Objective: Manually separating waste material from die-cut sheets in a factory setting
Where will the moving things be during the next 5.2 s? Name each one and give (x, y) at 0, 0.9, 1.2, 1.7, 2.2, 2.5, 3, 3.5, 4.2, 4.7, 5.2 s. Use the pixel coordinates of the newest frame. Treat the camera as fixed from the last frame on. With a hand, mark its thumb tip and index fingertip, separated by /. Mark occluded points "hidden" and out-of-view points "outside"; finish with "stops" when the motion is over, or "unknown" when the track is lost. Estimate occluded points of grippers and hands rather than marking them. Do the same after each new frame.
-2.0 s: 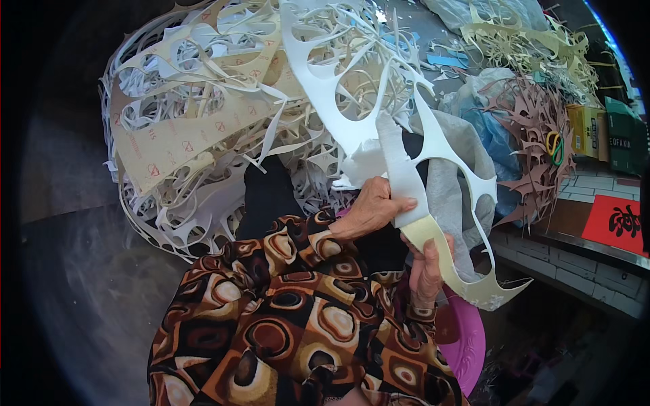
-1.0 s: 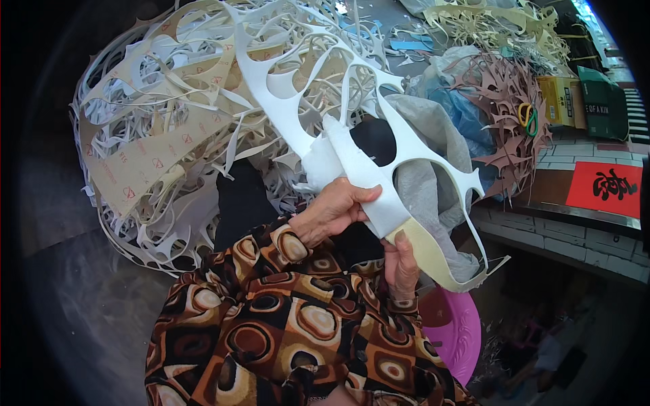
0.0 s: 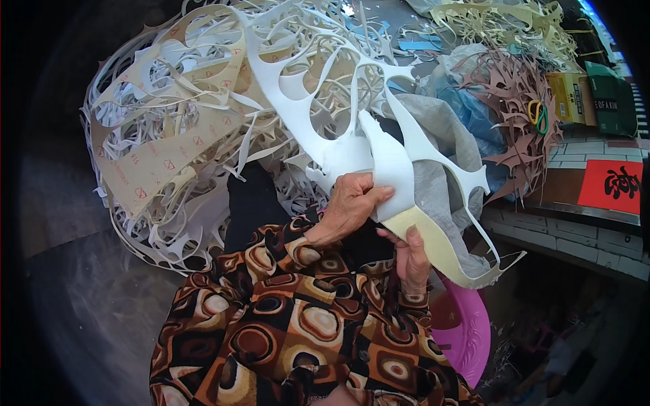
white and cream die-cut foam sheet: (394, 183) (379, 178) (386, 180) (395, 180) (384, 171) (382, 180) (382, 170) (387, 186) (390, 169) (388, 168) (396, 183)
left hand: (389, 193)/(392, 189) (368, 165)/(373, 166) (381, 192)/(384, 180) (397, 211)/(398, 190) (394, 197)/(393, 183) (391, 206)/(391, 185) (389, 194)/(387, 177) (390, 219)/(388, 187) (376, 182)/(371, 182) (373, 178)/(373, 177) (406, 206)/(416, 194)
right hand: (413, 229)/(399, 211) (398, 219)/(396, 203) (403, 218)/(396, 203) (403, 225)/(401, 210) (397, 220)/(392, 205) (396, 222)/(389, 208) (395, 219)/(387, 208) (408, 225)/(395, 210) (403, 221)/(393, 204) (404, 222)/(392, 207) (407, 238)/(414, 222)

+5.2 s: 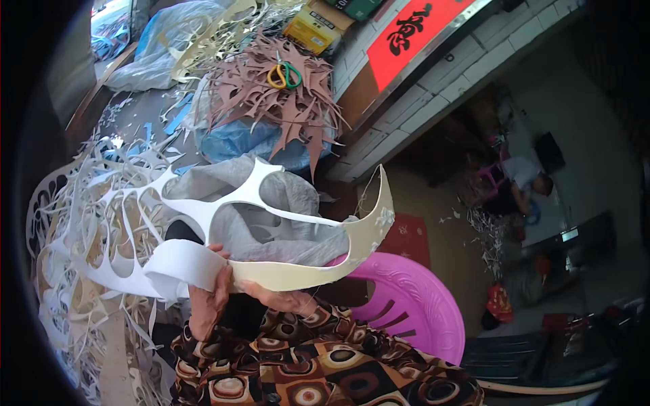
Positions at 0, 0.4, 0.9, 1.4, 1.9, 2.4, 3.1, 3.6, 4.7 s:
white and cream die-cut foam sheet: (203, 266) (204, 256) (198, 254) (202, 251) (201, 251) (198, 253) (197, 257) (195, 258) (192, 259)
left hand: (228, 269)/(225, 256) (215, 263)/(219, 262) (211, 261)/(214, 259) (213, 258)/(216, 256) (212, 262)/(216, 260) (212, 266)/(216, 264) (207, 270)/(213, 266) stops
right hand: (252, 288)/(239, 276) (246, 284)/(238, 266) (237, 286)/(231, 277) (239, 284)/(233, 282) (236, 289)/(232, 283) (234, 301)/(224, 277) unknown

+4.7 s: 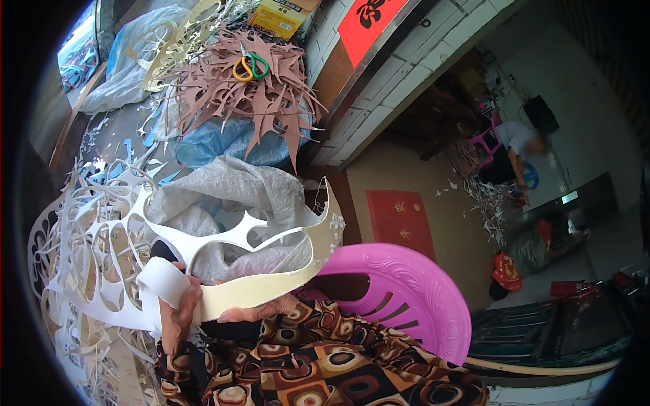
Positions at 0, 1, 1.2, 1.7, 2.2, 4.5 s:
right hand: (227, 322)/(209, 296) (220, 299)/(206, 305) (223, 293)/(209, 301) (223, 305)/(211, 305) (227, 304)/(215, 293) (220, 288)/(211, 317)

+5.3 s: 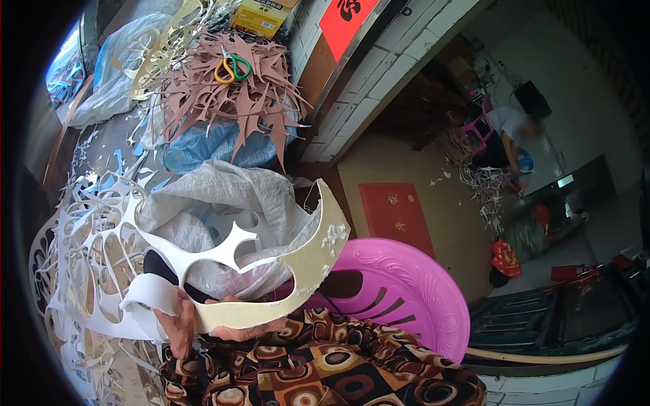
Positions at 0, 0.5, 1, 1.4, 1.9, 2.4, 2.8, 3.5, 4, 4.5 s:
white and cream die-cut foam sheet: (168, 294) (168, 294) (166, 292) (165, 293) (166, 293) (175, 288) (180, 282) (168, 282) (169, 289) (170, 281)
left hand: (183, 301)/(176, 290) (181, 298)/(179, 296) (183, 296)/(180, 294) (180, 296)/(177, 295) (182, 294)/(180, 293) (186, 292)/(184, 289) (196, 290)/(192, 287) (188, 285)/(185, 284) (189, 291)/(188, 292) (192, 289)/(185, 285)
right hand: (214, 319)/(200, 312) (212, 301)/(203, 309) (211, 300)/(203, 312) (213, 303)/(203, 309) (209, 304)/(199, 316) (239, 315)/(220, 313) (249, 319)/(239, 316) (225, 318)/(220, 317) stops

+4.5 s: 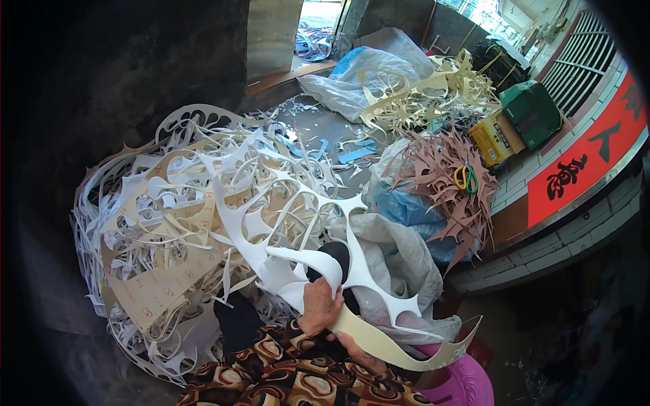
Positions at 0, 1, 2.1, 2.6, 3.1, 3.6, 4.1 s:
white and cream die-cut foam sheet: (329, 271) (318, 277) (321, 283) (317, 286) (310, 301) (314, 288) (311, 284)
left hand: (339, 292)/(337, 284) (335, 295)/(330, 288) (332, 304)/(326, 289) (331, 310)/(322, 288) (324, 312)/(320, 303) (323, 302)/(320, 291) (319, 293)/(313, 281)

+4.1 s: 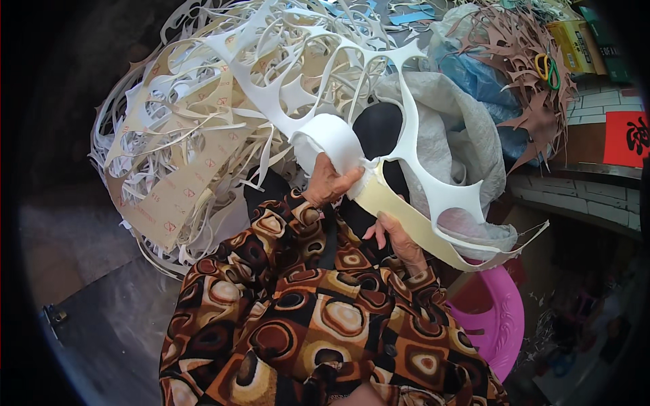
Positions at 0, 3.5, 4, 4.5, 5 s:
white and cream die-cut foam sheet: (353, 158) (325, 162) (360, 174) (362, 167) (358, 161)
left hand: (362, 170)/(356, 155) (330, 171)/(330, 156) (372, 203)/(360, 167) (367, 184)/(362, 169) (360, 170)/(357, 153)
right hand: (382, 212)/(377, 207) (354, 210)/(344, 212) (391, 211)/(380, 208) stops

